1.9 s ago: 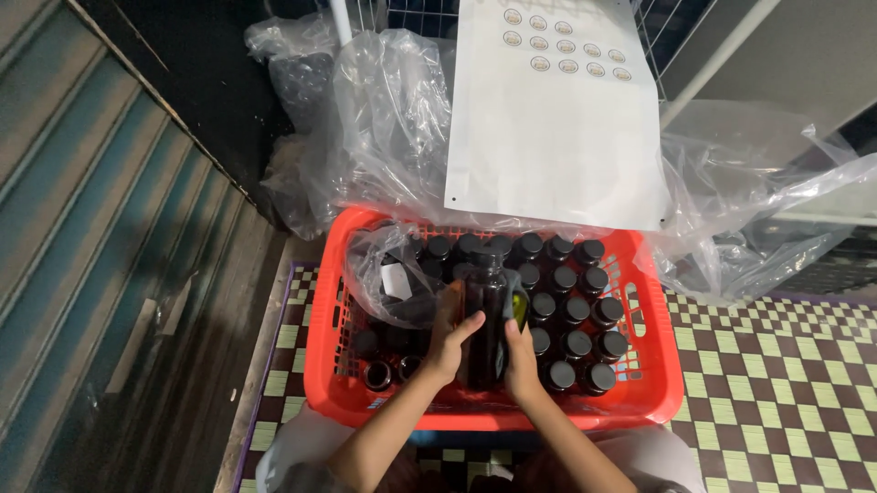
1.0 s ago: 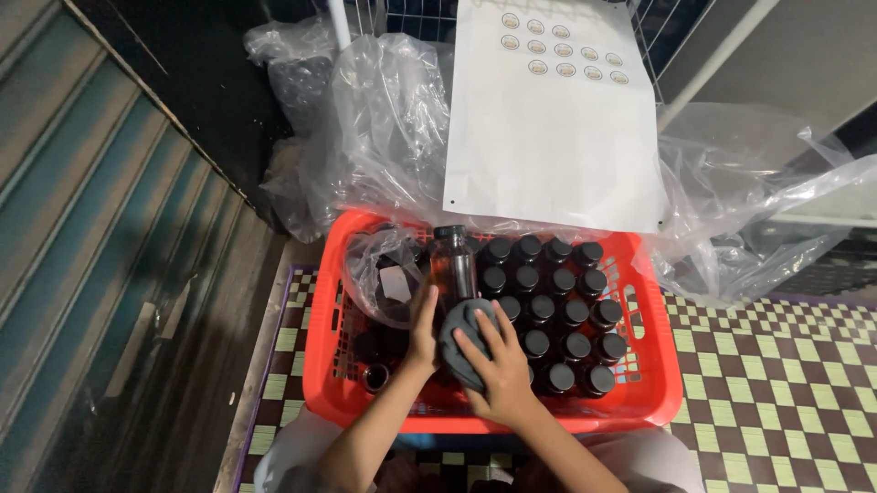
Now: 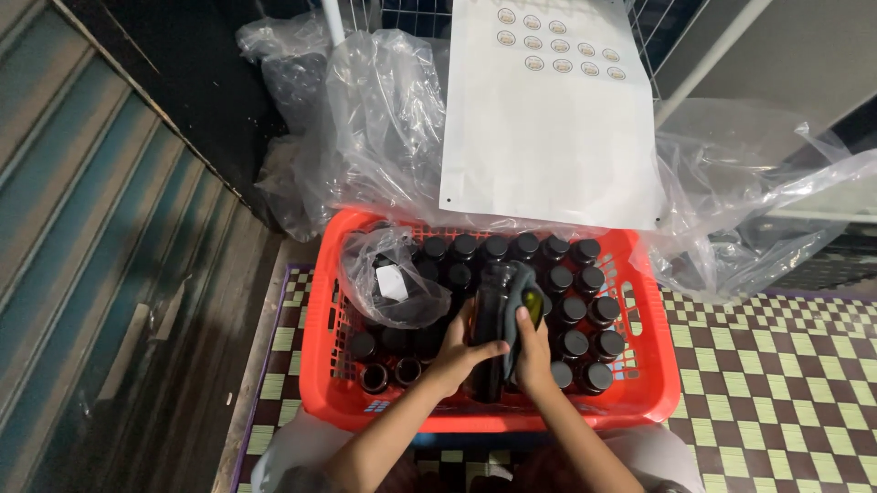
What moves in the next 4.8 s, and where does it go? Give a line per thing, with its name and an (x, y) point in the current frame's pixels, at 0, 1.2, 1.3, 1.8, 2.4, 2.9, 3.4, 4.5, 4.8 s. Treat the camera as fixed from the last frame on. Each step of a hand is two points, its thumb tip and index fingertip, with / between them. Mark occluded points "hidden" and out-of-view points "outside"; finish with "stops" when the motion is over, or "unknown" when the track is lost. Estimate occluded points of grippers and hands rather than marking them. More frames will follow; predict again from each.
dark amber bottle with black cap: (488, 333) (473, 294) (480, 296) (463, 296) (462, 295) (463, 295) (466, 292) (452, 299) (446, 306)
gray and yellow cloth: (523, 312) (500, 322) (503, 324) (496, 328) (491, 331) (489, 331) (492, 329) (488, 335) (479, 338)
left hand: (515, 345)/(500, 303) (476, 306)/(450, 265) (482, 317)/(464, 277) (480, 357)/(449, 309) (477, 355)/(447, 313) (472, 347)/(444, 307) (479, 355)/(446, 304) (476, 338)/(435, 302) (467, 343)/(431, 304)
right hand: (521, 310)/(522, 290) (456, 344)/(486, 300) (459, 343)/(496, 303) (467, 347)/(500, 309) (457, 349)/(492, 307) (457, 350)/(493, 308) (457, 344)/(496, 306) (460, 349)/(484, 331) (452, 358)/(481, 333)

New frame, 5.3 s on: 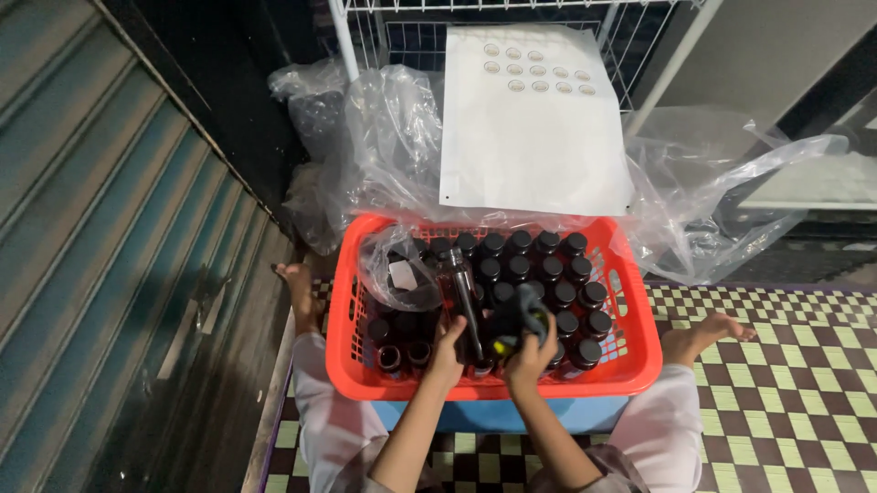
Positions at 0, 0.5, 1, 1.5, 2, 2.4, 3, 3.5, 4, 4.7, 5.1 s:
dark amber bottle with black cap: (465, 307) (481, 320) (487, 324) (486, 333) (485, 336) (488, 328) (482, 331) stops
gray and yellow cloth: (519, 320) (492, 336) (491, 291) (503, 303) (501, 306) (505, 339) (497, 315) (502, 337) (505, 313) (500, 339) (501, 313)
left hand: (469, 315)/(458, 297) (459, 332)/(481, 317) (473, 325)/(476, 306) (473, 321)/(474, 307) (473, 315)/(467, 306) (471, 320)/(484, 316) (490, 323)/(488, 313) (467, 319)/(467, 311) (467, 322)/(472, 302) (454, 326)/(467, 314) (467, 311)/(464, 298)
right hand: (526, 335)/(530, 313) (464, 374)/(455, 340) (477, 311)/(481, 274) (480, 316)/(489, 275) (484, 328)/(483, 290) (492, 378)/(475, 358) (492, 318)/(502, 281) (489, 377)/(480, 344) (483, 346)/(482, 308) (483, 376)/(470, 347) (481, 330)/(495, 282)

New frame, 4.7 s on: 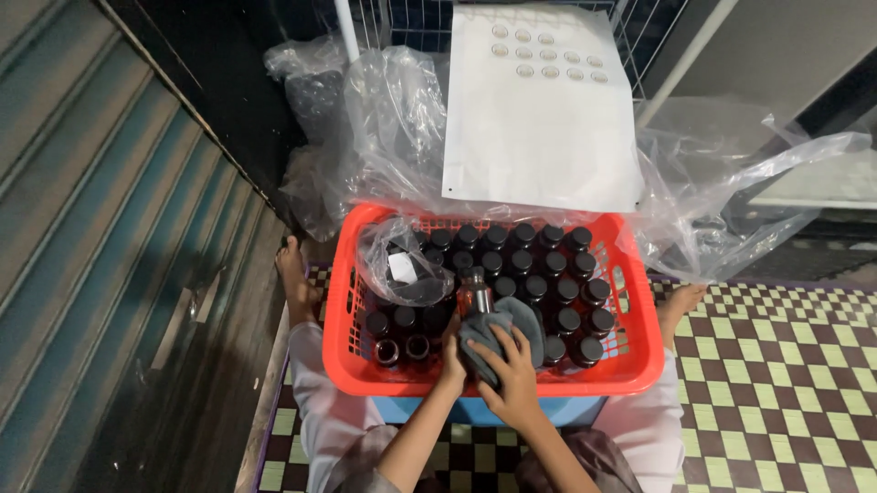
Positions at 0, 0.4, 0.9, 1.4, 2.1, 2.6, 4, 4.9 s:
gray and yellow cloth: (500, 336) (502, 309) (499, 330) (503, 302) (503, 348) (495, 320) (509, 331) (500, 301)
left hand: (453, 319)/(466, 306) (467, 306)/(463, 291) (459, 308)/(469, 311) (466, 304)/(477, 299) (453, 313)/(468, 299) (473, 316)/(473, 296) stops
right hand: (482, 373)/(469, 344) (481, 326)/(496, 277) (473, 369)/(467, 334) (486, 321)/(496, 279) (474, 382)/(479, 352) (490, 318)/(500, 280) (483, 329)/(499, 293) (494, 289)/(503, 263)

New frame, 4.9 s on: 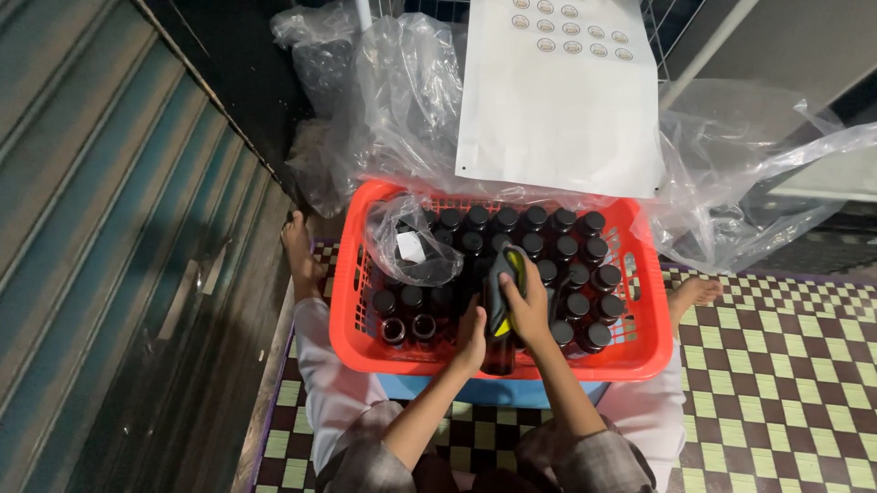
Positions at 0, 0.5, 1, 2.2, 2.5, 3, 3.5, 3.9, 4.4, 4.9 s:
gray and yellow cloth: (510, 288) (515, 308) (514, 329) (513, 336) (513, 309) (513, 331) (513, 316) (513, 333) (496, 288) (513, 275)
left hand: (483, 302)/(490, 283) (503, 310)/(496, 291) (490, 304)/(494, 288) (484, 306)/(487, 294) (484, 304)/(486, 286) (472, 299)/(484, 295) (479, 285)/(480, 282) (475, 301)/(484, 294) (501, 313)/(502, 290) (496, 308)/(492, 283)
right hand: (504, 275)/(514, 249) (524, 300)/(511, 294) (497, 338)/(496, 301) (488, 342)/(491, 309) (499, 305)/(505, 268) (482, 336)/(483, 303) (488, 314)/(495, 276) (482, 350)/(480, 316) (475, 287)/(485, 247) (495, 270)/(511, 250)

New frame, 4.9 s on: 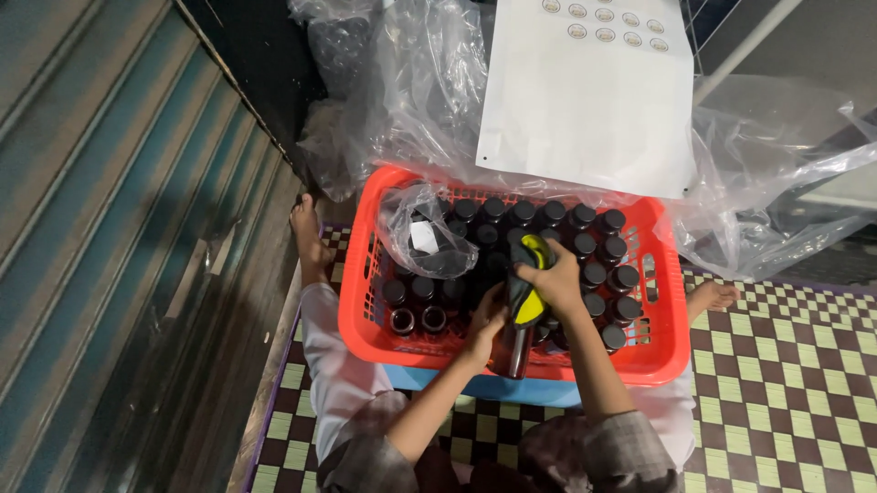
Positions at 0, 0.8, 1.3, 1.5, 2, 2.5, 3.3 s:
gray and yellow cloth: (529, 274) (533, 282) (524, 300) (524, 327) (519, 292) (527, 321) (529, 308)
left hand: (510, 307)/(506, 281) (524, 344)/(524, 312) (509, 314)/(501, 283) (495, 302)/(499, 281) (499, 299)/(504, 286) (509, 300)/(506, 283) (493, 295)/(501, 290)
right hand: (511, 268)/(527, 248) (510, 246)/(502, 260) (533, 299)/(546, 275) (509, 335)/(513, 296) (521, 283)/(530, 255) (526, 318)/(534, 293) (524, 304)/(537, 273)

